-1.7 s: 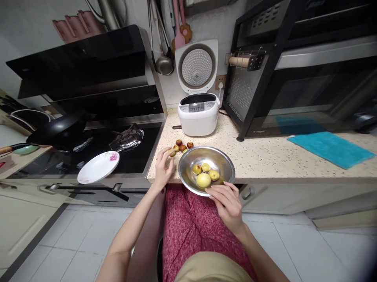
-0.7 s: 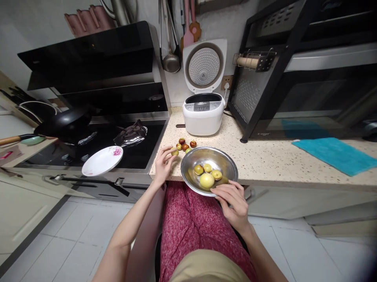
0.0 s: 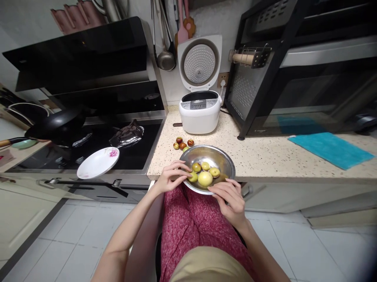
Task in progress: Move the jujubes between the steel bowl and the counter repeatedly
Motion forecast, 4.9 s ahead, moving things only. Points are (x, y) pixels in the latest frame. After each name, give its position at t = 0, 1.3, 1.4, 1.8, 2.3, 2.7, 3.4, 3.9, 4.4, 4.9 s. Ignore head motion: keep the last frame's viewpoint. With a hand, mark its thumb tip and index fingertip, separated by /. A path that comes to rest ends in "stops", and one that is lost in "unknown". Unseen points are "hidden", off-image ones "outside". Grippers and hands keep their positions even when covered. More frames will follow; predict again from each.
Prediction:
yellow-green jujube: (193, 177) (199, 173) stops
green jujube: (186, 149) hidden hidden (181, 154) (180, 155) (191, 167) (194, 174) (204, 179) stops
left hand: (187, 177)/(192, 178) (188, 161)/(192, 147) (185, 160)/(191, 148) (182, 158)/(188, 153) (179, 160)/(181, 152) (190, 171)/(193, 163) (189, 169)/(193, 167) (191, 188)/(201, 184) (194, 186)/(204, 178) (180, 153)/(183, 141)
right hand: (215, 191)/(209, 191) (221, 192)/(218, 190) (222, 192)/(219, 190) (221, 193)/(218, 191) (220, 192)/(216, 190) (218, 192)/(214, 189) (218, 191)/(214, 188) (217, 192)/(213, 188) (218, 192)/(212, 189) (226, 191)/(221, 189)

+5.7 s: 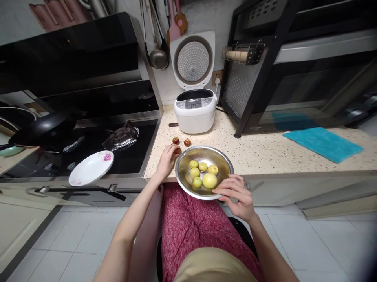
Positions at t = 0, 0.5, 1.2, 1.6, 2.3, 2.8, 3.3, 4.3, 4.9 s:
steel bowl: (204, 172) (204, 172) (203, 172) (203, 172) (200, 175) (199, 175) (197, 173) (189, 170) (188, 168)
large red-brown jujube: (177, 150) (192, 166) (187, 172) (180, 174) stops
mottled yellow-brown jujube: (173, 146) (173, 146) (173, 146) (173, 146) (173, 148) (175, 147) (200, 161) (198, 157) (198, 156)
left hand: (178, 153)/(181, 148) (192, 171)/(197, 162) (190, 176)/(195, 168) (175, 151)/(177, 143) (174, 151)/(176, 147) (176, 151)/(178, 145) (201, 165)/(206, 162) (194, 167)/(201, 158) (190, 165)/(195, 156)
right hand: (219, 194)/(214, 193) (215, 194)/(210, 193) (215, 194)/(211, 193) (215, 194)/(211, 193) (212, 197)/(207, 197) (210, 197)/(205, 195) (208, 196)/(203, 195) (204, 191)/(199, 189) (208, 185)/(200, 182)

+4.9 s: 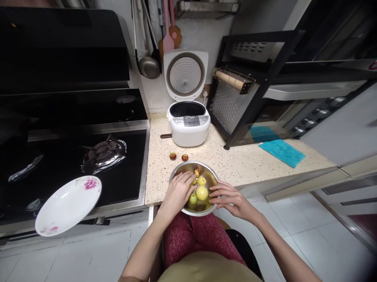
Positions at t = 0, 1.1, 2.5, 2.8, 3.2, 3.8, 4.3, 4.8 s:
red-brown jujube: (184, 157) (188, 159) (189, 181) (194, 175) stops
dark red jujube with green patch: (173, 156) (173, 156) (173, 156) (173, 156) (173, 156) (174, 157) (181, 166) (189, 188)
left hand: (196, 185)/(198, 174) (187, 165)/(193, 161) (190, 176)/(196, 171) (189, 176)/(195, 172) (181, 169)/(187, 163) (174, 161)/(178, 153) (176, 169)/(182, 159) (186, 187)/(190, 176)

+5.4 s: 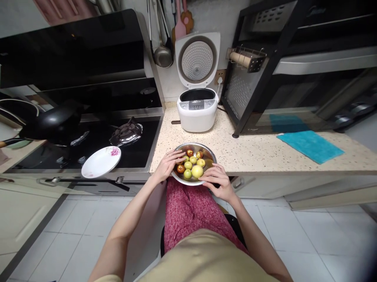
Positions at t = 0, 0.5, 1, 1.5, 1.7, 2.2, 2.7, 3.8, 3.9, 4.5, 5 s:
steel bowl: (194, 164) (193, 164) (193, 164) (196, 158) (196, 154) (190, 151) (192, 148) (210, 150) (209, 154) (216, 161) (222, 155)
left hand: (176, 162)/(187, 158) (172, 164)/(184, 155) (172, 163)/(182, 154) (178, 163)/(185, 151) (180, 162)/(184, 148) (179, 154)/(178, 139) (183, 156)/(182, 140) (186, 159)/(186, 143) (186, 159)/(186, 143) (186, 159)/(187, 146) (186, 159)/(187, 146)
right hand: (202, 181)/(199, 181) (201, 183)/(198, 180) (205, 178)/(198, 179) (212, 167)/(204, 170) (212, 157)/(205, 160) (203, 141)/(197, 146) (201, 137)/(199, 142) (220, 139)/(215, 145) (224, 146)/(216, 151) (233, 163)/(218, 166) (230, 142)/(221, 148)

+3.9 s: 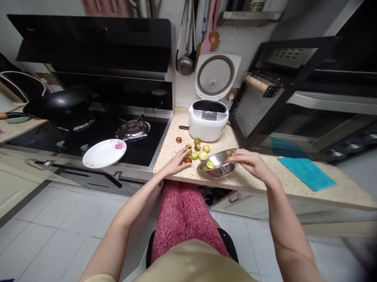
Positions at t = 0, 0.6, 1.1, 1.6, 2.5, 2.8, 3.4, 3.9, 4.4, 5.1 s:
steel bowl: (218, 164) (225, 172) (231, 167) (233, 174) (229, 178) (228, 179) (210, 184) (209, 182) (210, 186) (217, 193)
large red-brown jujube: (188, 161) (188, 161) (188, 161) (188, 161) (187, 157) (196, 161) (201, 175) (199, 178) (218, 187) (218, 187)
left hand: (192, 165)/(193, 149) (191, 165)/(194, 152) (191, 165)/(194, 153) (192, 167)/(194, 156) (190, 162)/(189, 154) (197, 167)/(198, 157) (204, 183)/(204, 174) (201, 181)/(203, 175) (189, 158)/(193, 156) (208, 163)/(213, 155)
right hand: (235, 159)/(226, 163) (241, 177)/(227, 177) (241, 156)/(231, 160) (239, 186)/(222, 182) (232, 199)/(217, 192) (229, 199)/(216, 193) (213, 205)/(202, 201) (216, 205)/(205, 201) (223, 207)/(213, 206) (234, 214)/(224, 214)

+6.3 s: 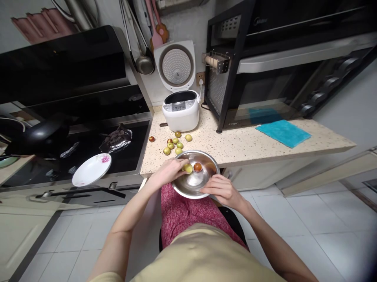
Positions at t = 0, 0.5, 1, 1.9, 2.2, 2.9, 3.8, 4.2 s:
yellow-green jujube: (167, 150) (167, 150) (167, 150) (176, 160) (193, 168) (198, 164) (193, 163) (193, 163)
left hand: (188, 171)/(189, 166) (187, 169)/(190, 161) (165, 154)/(165, 147) (178, 164)/(178, 157) (194, 172)/(195, 166) (195, 166)/(198, 162) (187, 163)/(188, 157) (171, 149)/(172, 141)

